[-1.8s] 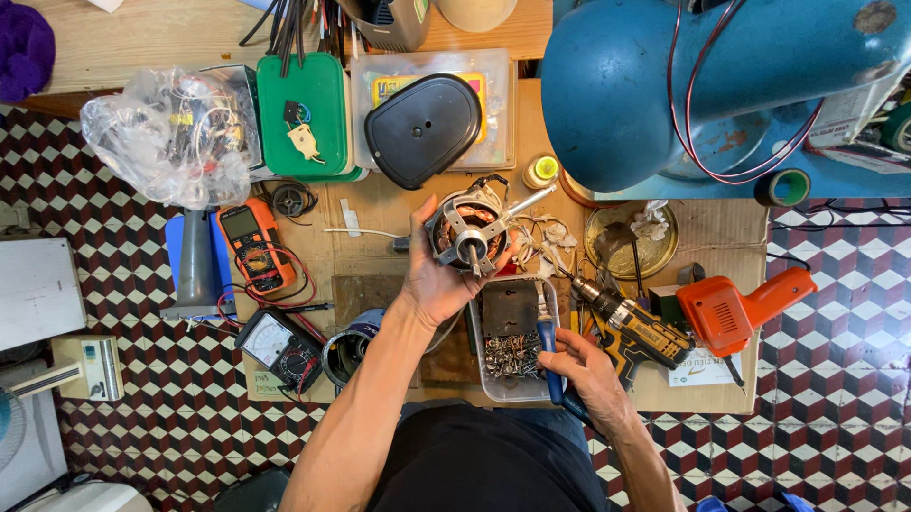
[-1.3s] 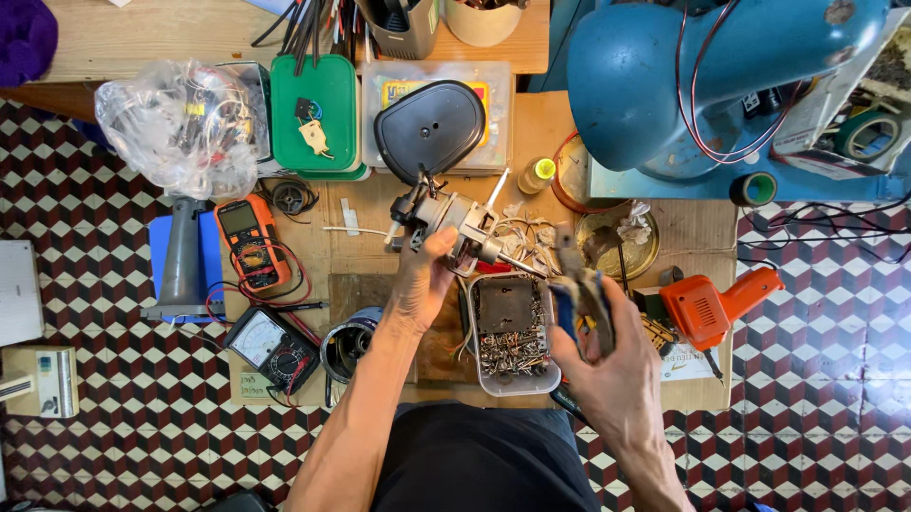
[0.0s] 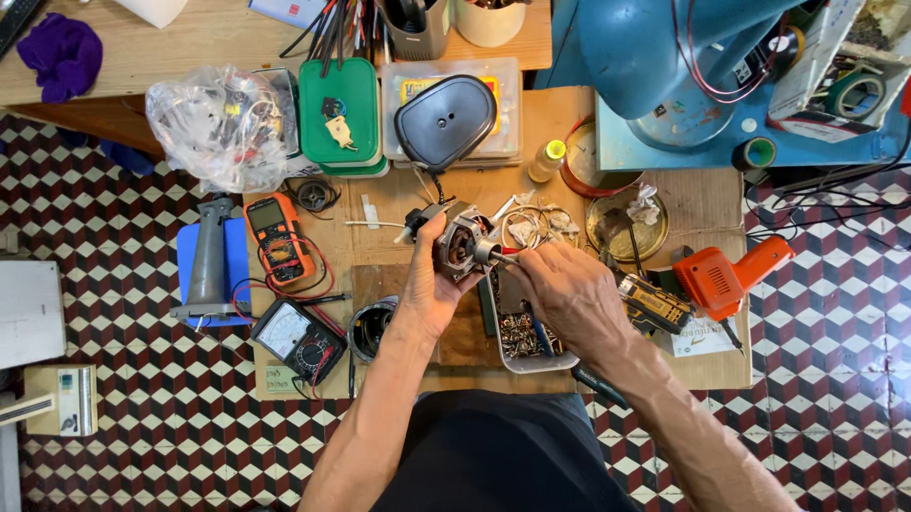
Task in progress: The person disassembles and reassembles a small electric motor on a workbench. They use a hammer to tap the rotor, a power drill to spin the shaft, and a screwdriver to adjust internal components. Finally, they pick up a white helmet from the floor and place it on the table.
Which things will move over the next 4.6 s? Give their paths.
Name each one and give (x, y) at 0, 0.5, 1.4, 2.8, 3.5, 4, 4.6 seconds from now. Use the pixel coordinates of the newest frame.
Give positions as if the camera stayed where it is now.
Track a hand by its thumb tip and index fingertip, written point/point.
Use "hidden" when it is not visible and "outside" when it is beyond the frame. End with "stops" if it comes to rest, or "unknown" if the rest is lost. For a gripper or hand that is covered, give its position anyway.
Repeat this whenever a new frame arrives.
small electric motor with cord: (458, 239) (453, 246) (433, 254) (435, 310) (430, 298) (446, 281) (459, 264)
left hand: (436, 219)/(458, 217) (430, 226)/(457, 223) (439, 273)/(431, 228) (441, 353)/(430, 273) (419, 311)/(422, 257) (425, 270)/(441, 264) (448, 251)/(454, 246)
right hand: (510, 272)/(523, 263) (501, 276)/(510, 282) (491, 330)/(504, 329) (522, 313)/(521, 287) (632, 289)/(636, 281) (618, 301)/(620, 292) (613, 340)/(610, 345)

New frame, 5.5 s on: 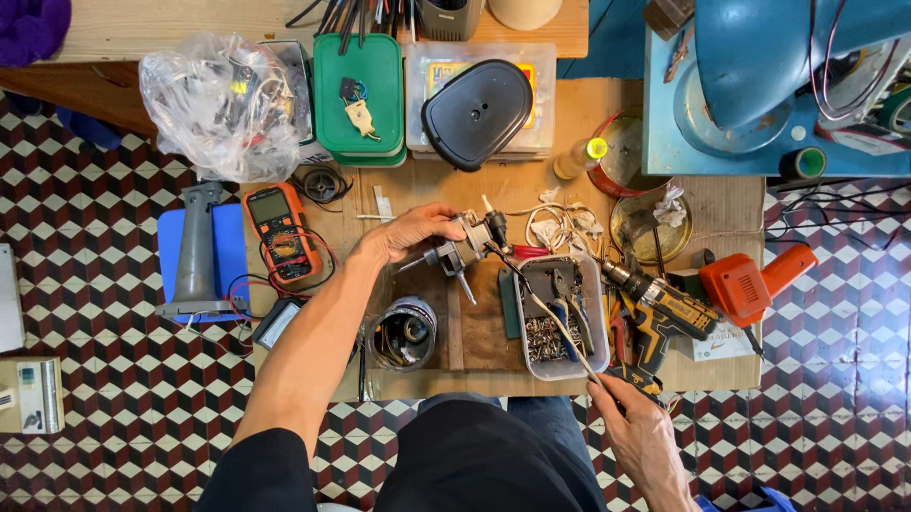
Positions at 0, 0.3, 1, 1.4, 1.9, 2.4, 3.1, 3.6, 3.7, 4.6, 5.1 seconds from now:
small electric motor with cord: (467, 242) (467, 215) (498, 197) stops
wooden-handled hammer: (454, 320) (454, 320) (454, 320) (441, 293) (471, 283) (479, 322) stops
crumpled stained tissue: (585, 223) (585, 223) (585, 223) (585, 223) (585, 223) (585, 223) (585, 223) (599, 223) (592, 224) (665, 241) (674, 222)
crumpled white tissue: (547, 230) (547, 230) (547, 230) (547, 230) (547, 230) (547, 230) (547, 230) (547, 230) (547, 230) (545, 237) (608, 222)
left hand: (459, 234)/(465, 217) (467, 210)/(466, 190) (457, 177)/(451, 171) (454, 282)/(424, 249) (481, 270)/(473, 281) (442, 321)/(487, 307) (484, 418)/(572, 392) (435, 292)/(442, 281) (434, 294)/(438, 283) (540, 251)/(537, 241) (588, 235)/(599, 217)
right hand: (593, 387)/(595, 379) (591, 350)/(592, 342) (608, 332)/(607, 330) (611, 346)/(637, 316) (624, 404)/(650, 376) (587, 433)/(588, 393) (562, 386)/(563, 355) (603, 228)/(610, 212) (588, 230)/(599, 213) (675, 242)/(682, 235) (691, 221)/(692, 221)

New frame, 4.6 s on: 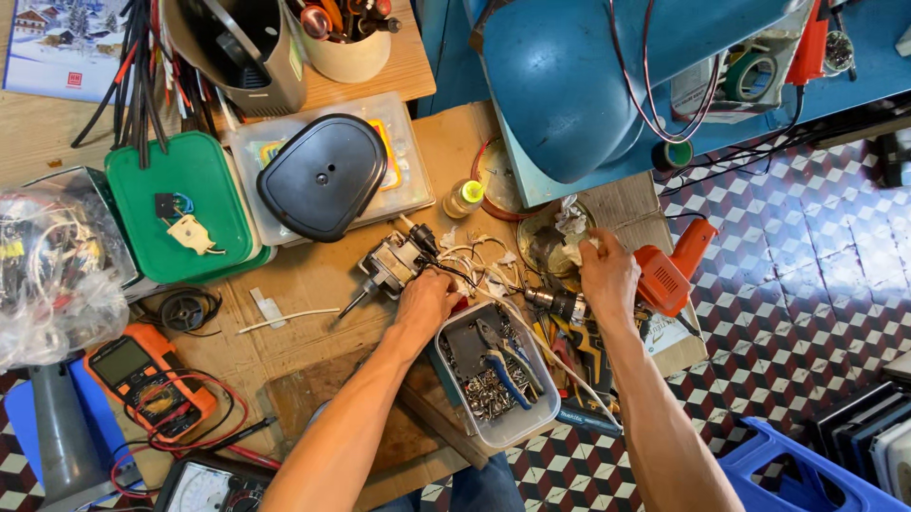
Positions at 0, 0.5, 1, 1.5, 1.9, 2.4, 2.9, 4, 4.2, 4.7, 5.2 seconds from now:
small electric motor with cord: (397, 260) (397, 260) (397, 260) (397, 260) (397, 260) (397, 260) (398, 263) (383, 276) (389, 279) (376, 282) (376, 282)
open tin can of parts: (326, 466) (326, 466) (326, 466) (326, 466) (326, 466) (326, 466) (326, 466) (326, 466) (326, 466) (318, 471) (264, 362)
crumpled stained tissue: (578, 247) (579, 232) (505, 289) (491, 294) (571, 234) (527, 233) stops
crumpled white tissue: (457, 286) (501, 286) hidden hidden hidden hidden hidden hidden hidden hidden hidden
left hand: (459, 296)/(452, 286) (490, 296)/(497, 269) (488, 269)/(500, 280) (504, 331)/(524, 300) (484, 381)/(455, 349) (403, 313)/(395, 308) (410, 289)/(413, 298) (377, 317)/(372, 316) (372, 332)/(366, 323) (362, 484)/(268, 449) (304, 366)/(216, 337)
right hand: (587, 247)/(592, 236) (594, 229)/(595, 226) (532, 329)/(506, 315) (510, 281)/(500, 285) (575, 203)/(576, 224) (525, 411)/(523, 390) (598, 378)/(639, 348) (675, 294)/(682, 292) (649, 288)/(688, 230) (490, 426)/(498, 378) (474, 444)/(481, 394)

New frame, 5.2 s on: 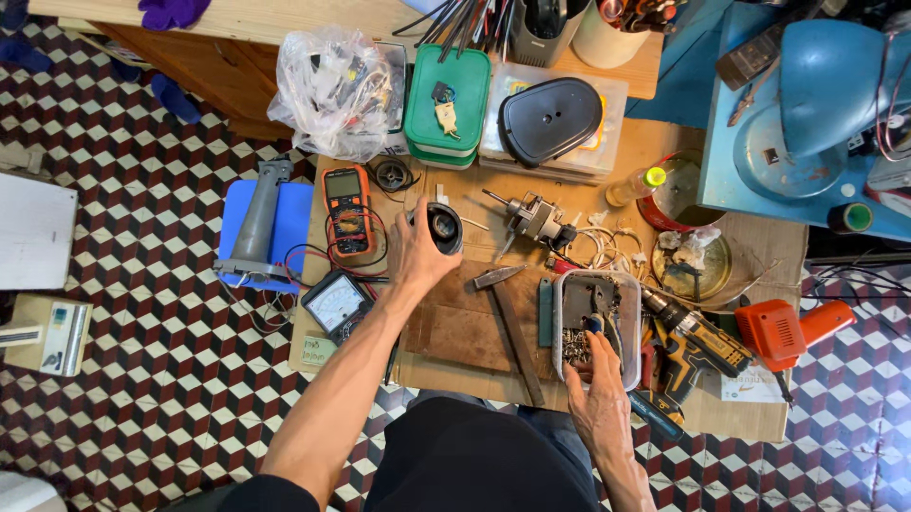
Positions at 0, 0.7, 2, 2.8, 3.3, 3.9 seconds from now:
open tin can of parts: (437, 230) (468, 210) (435, 207) stops
left hand: (461, 249)/(422, 193) (484, 236)/(460, 173) (533, 321)/(515, 309) (527, 329)/(508, 316) (559, 333)/(553, 310) (542, 342)/(542, 325)
right hand: (569, 367)/(593, 331) (574, 382)/(607, 351) (627, 348)/(623, 347) (639, 362)/(640, 357) (651, 373)/(677, 369) (693, 372)/(720, 358)

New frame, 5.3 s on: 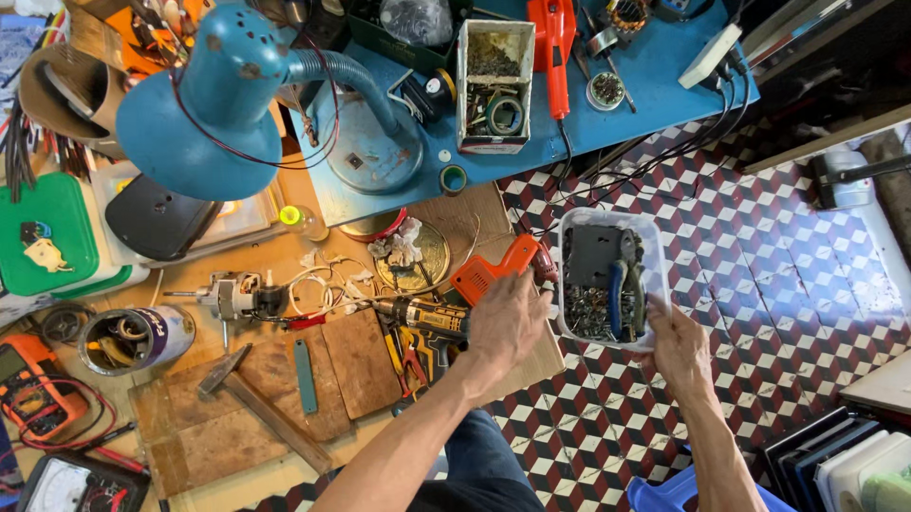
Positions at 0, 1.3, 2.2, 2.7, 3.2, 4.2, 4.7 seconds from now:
wooden-handled hammer: (262, 405) (262, 405) (262, 405) (245, 397) (304, 370) (334, 278) (334, 278)
clear plastic tub of screws: (612, 279) (507, 336) (490, 320) stops
orange soldering gun: (498, 273) (483, 256) (442, 247) stops
flat teal strip: (305, 377) (305, 377) (305, 377) (305, 377) (305, 377) (437, 340) hidden
left hand: (549, 304)/(524, 267) (498, 299)/(467, 254) (268, 489)/(265, 472) outside (272, 462)/(261, 448) (373, 403)/(353, 376) (255, 420)/(280, 410)
right hand: (655, 311)/(648, 298) (495, 386)/(510, 354) (381, 419)/(386, 410) (268, 461)/(281, 426) (324, 443)/(328, 387) (406, 355)/(410, 365) (361, 355)/(365, 345)

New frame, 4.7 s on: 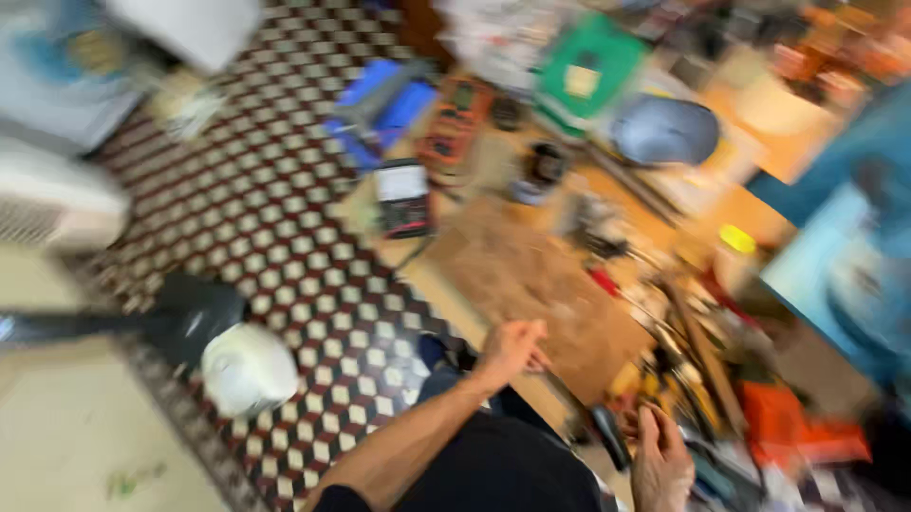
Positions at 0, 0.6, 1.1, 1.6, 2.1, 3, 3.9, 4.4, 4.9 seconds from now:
white helmet-like rice cooker: (249, 370) (249, 370) (249, 370) (249, 370) (249, 370) (338, 459) (526, 370) (682, 292) (680, 309)
left hand: (537, 328)/(544, 340) (362, 330)/(412, 308) (259, 498)/(290, 473) outside outside outside (393, 377)/(431, 368) (630, 232)/(626, 229) (671, 184)/(680, 215)
right hand: (648, 409)/(643, 400) (413, 322)/(417, 309) (383, 421)/(405, 397) (315, 451)/(337, 445) (199, 392)/(226, 380) outside (466, 459)/(478, 489) (796, 265)/(773, 303) (732, 244)/(745, 263)

